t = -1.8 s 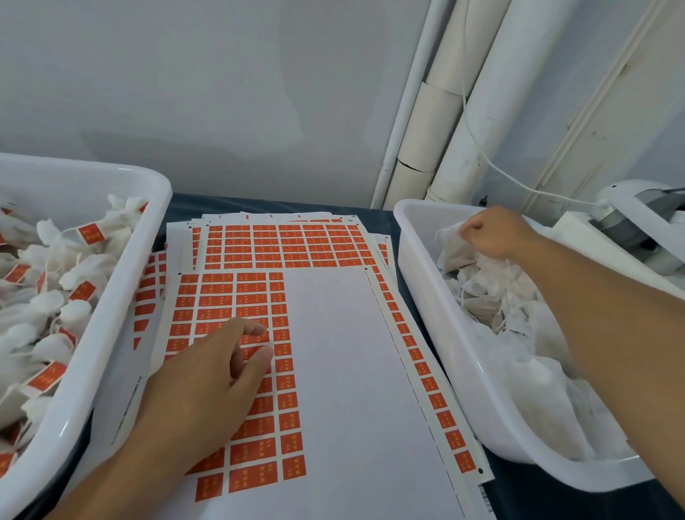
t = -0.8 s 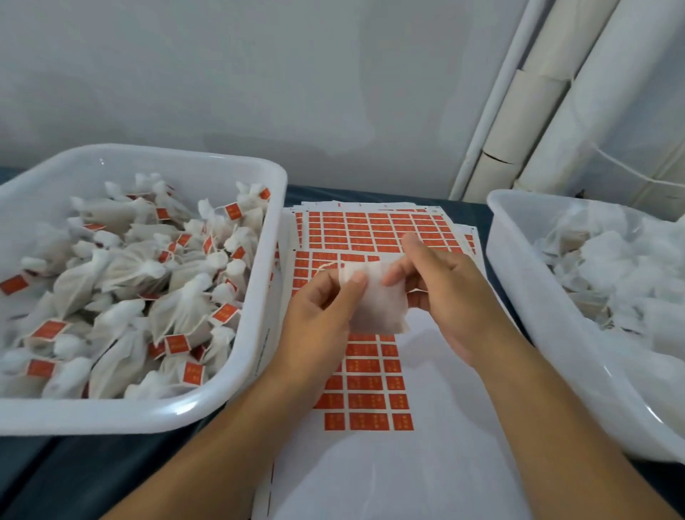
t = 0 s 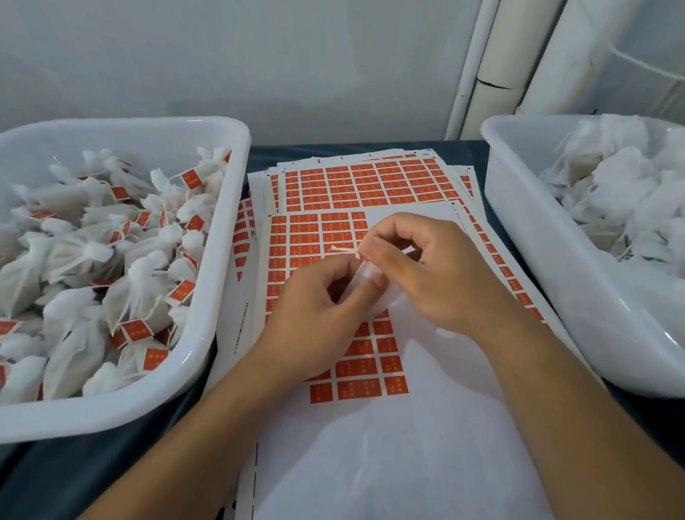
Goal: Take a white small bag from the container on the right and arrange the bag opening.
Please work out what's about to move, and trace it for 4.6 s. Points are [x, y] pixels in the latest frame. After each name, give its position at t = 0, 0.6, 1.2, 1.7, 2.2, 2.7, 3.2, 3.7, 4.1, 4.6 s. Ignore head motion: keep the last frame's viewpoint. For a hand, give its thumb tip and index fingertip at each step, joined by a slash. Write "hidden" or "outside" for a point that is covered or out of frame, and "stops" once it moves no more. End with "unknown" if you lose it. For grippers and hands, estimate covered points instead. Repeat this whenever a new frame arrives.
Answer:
small white drawstring bag: [377, 292] [385, 293] [420, 284] [324, 247] [334, 238] [341, 264] [368, 298] [367, 298] [363, 284] [364, 285]
left hand: [383, 265]/[381, 293] [413, 295]/[396, 309] [383, 254]/[395, 277] [314, 237]/[351, 230] [355, 241]/[374, 258] [371, 275]/[365, 324] [346, 272]/[349, 321] [337, 263]/[366, 284] [320, 254]/[349, 262] [330, 252]/[360, 260]
right hand: [359, 240]/[359, 247] [391, 201]/[394, 169] [430, 183]/[421, 151] [358, 254]/[337, 236] [382, 237]/[368, 223] [351, 256]/[338, 232] [357, 249]/[346, 237] [352, 275]/[347, 259] [338, 293]/[328, 256] [342, 260]/[346, 258]

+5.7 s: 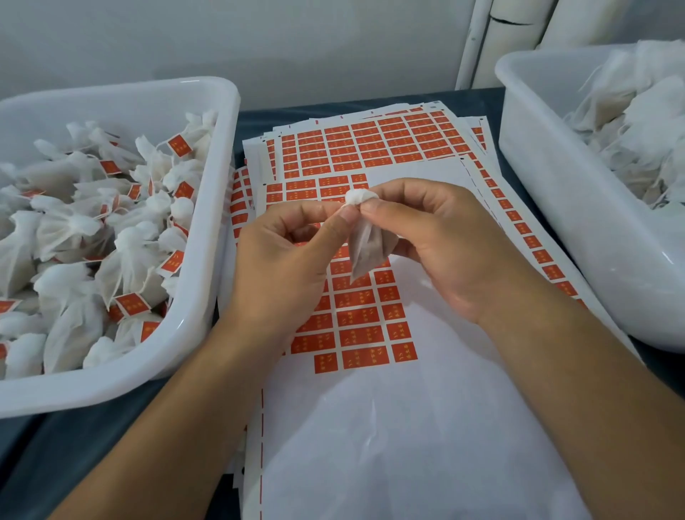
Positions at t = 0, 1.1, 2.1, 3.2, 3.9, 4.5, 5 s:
small white drawstring bag: [368, 238] [381, 244] [379, 239] [383, 240] [383, 241] [376, 242] [376, 235]
left hand: [349, 196]/[358, 211] [350, 207]/[358, 206] [345, 197]/[373, 215] [369, 201]/[361, 203] [355, 202]/[357, 196] [349, 196]/[354, 206] [350, 202]/[353, 212]
right hand: [365, 198]/[350, 202] [366, 202]/[348, 223] [375, 192]/[346, 190] [370, 191]/[355, 204] [366, 189]/[356, 213] [362, 188]/[358, 210] [369, 182]/[362, 199]

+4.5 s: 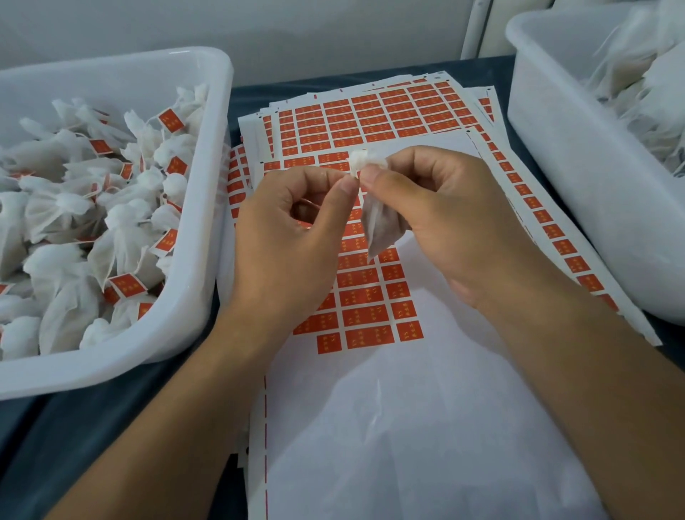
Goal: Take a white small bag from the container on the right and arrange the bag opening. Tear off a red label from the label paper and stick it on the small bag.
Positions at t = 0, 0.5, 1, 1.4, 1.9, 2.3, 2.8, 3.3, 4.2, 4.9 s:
small white drawstring bag: [380, 217] [379, 209] [342, 230] [345, 224] [363, 217] [366, 228] [367, 234] [377, 236] [381, 253] [381, 253]
red label: [369, 336] [369, 336] [369, 336] [369, 336] [369, 336] [369, 336] [369, 336] [369, 336] [369, 336] [380, 322]
sheet of red labels: [405, 300] [405, 300] [405, 300] [405, 300] [405, 300] [405, 300] [405, 300] [415, 316] [418, 322] [417, 322]
left hand: [350, 167]/[356, 178] [352, 173]/[355, 184] [292, 164]/[309, 177] [306, 158]/[324, 170] [279, 156]/[301, 166] [316, 165]/[333, 170] [279, 377]/[268, 305] [274, 372]/[259, 301] [326, 374]/[340, 341] [306, 376]/[303, 322]
right hand: [364, 158]/[360, 182] [372, 152]/[364, 171] [329, 194]/[336, 155] [318, 208]/[323, 160] [329, 225]/[336, 170] [341, 211]/[348, 200] [356, 209]/[364, 199] [357, 224]/[364, 205] [314, 407]/[327, 346] [380, 292]/[380, 316]

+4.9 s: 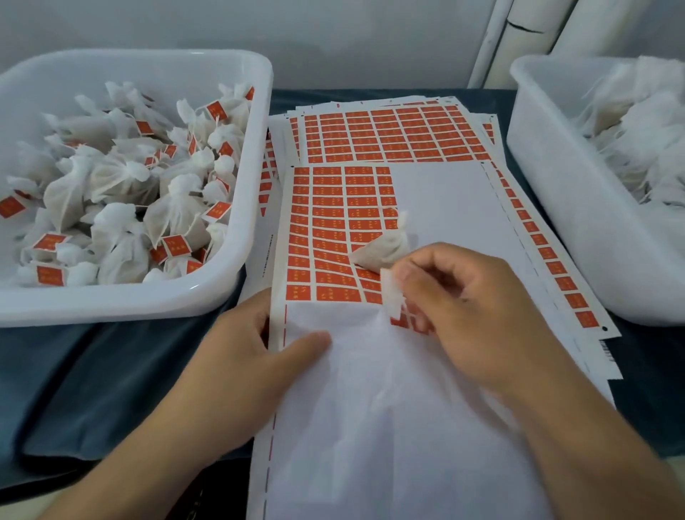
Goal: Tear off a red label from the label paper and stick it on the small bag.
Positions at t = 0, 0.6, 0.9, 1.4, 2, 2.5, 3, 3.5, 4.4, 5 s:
small white drawstring bag: [384, 248] [384, 248] [384, 248] [387, 246] [383, 256] [385, 256] [385, 255] [375, 261] [373, 208] [370, 217]
red label: [392, 293] [443, 133] [431, 148] [431, 153] [394, 189] [392, 187] [387, 182] [390, 182] [403, 161] [402, 181]
sheet of red labels: [417, 306] [418, 274] stops
left hand: [332, 326]/[328, 288] [417, 281]/[397, 224] [439, 218]/[429, 179] [399, 204]/[419, 185] [397, 210]/[421, 159] [399, 188]/[417, 151] [391, 174]/[406, 142] [400, 184]/[397, 150] [415, 172]/[412, 161] [406, 174]/[401, 178]
right hand: [397, 264]/[394, 285] [486, 91]/[446, 125] [472, 119]/[443, 141] [452, 141]/[443, 135] [403, 183]/[411, 170] [394, 181]/[417, 151] [396, 176]/[399, 169] [400, 166]/[400, 166] [420, 151]/[429, 139] [410, 160]/[422, 140]

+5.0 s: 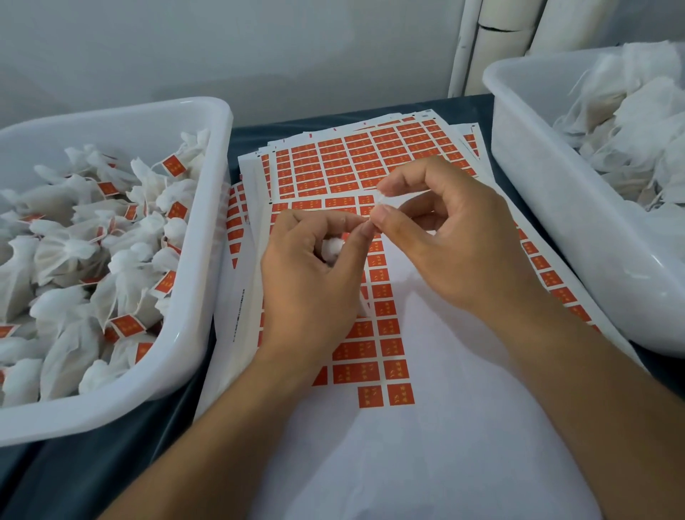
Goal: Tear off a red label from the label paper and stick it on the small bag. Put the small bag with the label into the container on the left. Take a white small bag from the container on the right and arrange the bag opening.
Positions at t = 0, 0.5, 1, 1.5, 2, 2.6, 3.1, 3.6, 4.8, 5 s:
small white drawstring bag: [338, 268] [368, 285] [379, 273] [289, 215] [103, 200] [130, 188] stops
red label: [370, 222] [381, 209] [389, 203] hidden hidden hidden hidden hidden hidden hidden
small white drawstring bag: hidden hidden hidden hidden hidden hidden hidden [614, 80] [584, 8] [433, 99]
left hand: [373, 215]/[368, 220] [391, 230]/[381, 225] [386, 241]/[379, 224] [259, 149]/[220, 101] [80, 183]/[84, 154] [441, 243]/[417, 268] [354, 268]/[361, 258] [349, 263]/[352, 237] [362, 237]/[371, 235] [327, 198]/[360, 188]
right hand: [373, 201]/[384, 178] [385, 195]/[380, 206] [395, 181]/[380, 191] [394, 165]/[384, 165] [398, 170]/[379, 183] [403, 189]/[402, 176] [412, 88]/[402, 112] [639, 67]/[625, 83] outside outside/[450, 8]

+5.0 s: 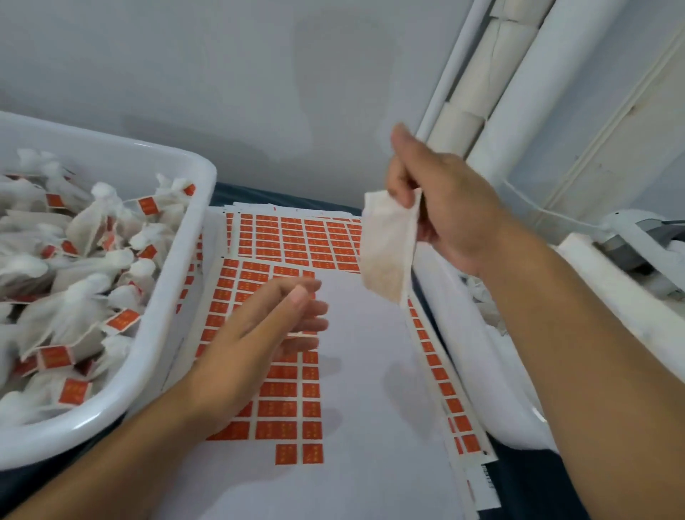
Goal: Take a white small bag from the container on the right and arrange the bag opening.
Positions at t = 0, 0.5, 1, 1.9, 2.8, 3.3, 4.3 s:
small white drawstring bag: [389, 244] [301, 313] [311, 352] [304, 356] [280, 296] [287, 305] [311, 354]
left hand: [306, 288]/[322, 279] [295, 289]/[295, 298] [314, 321]/[306, 332] [337, 352]/[309, 356] [272, 285]/[311, 294] [314, 333]/[302, 352] [278, 317]/[296, 362]
right hand: [396, 122]/[407, 199] [328, 249]/[305, 273] [310, 293]/[304, 298] [354, 253]/[341, 264] [290, 320]/[270, 331] [333, 277]/[311, 283] [303, 309]/[309, 312]

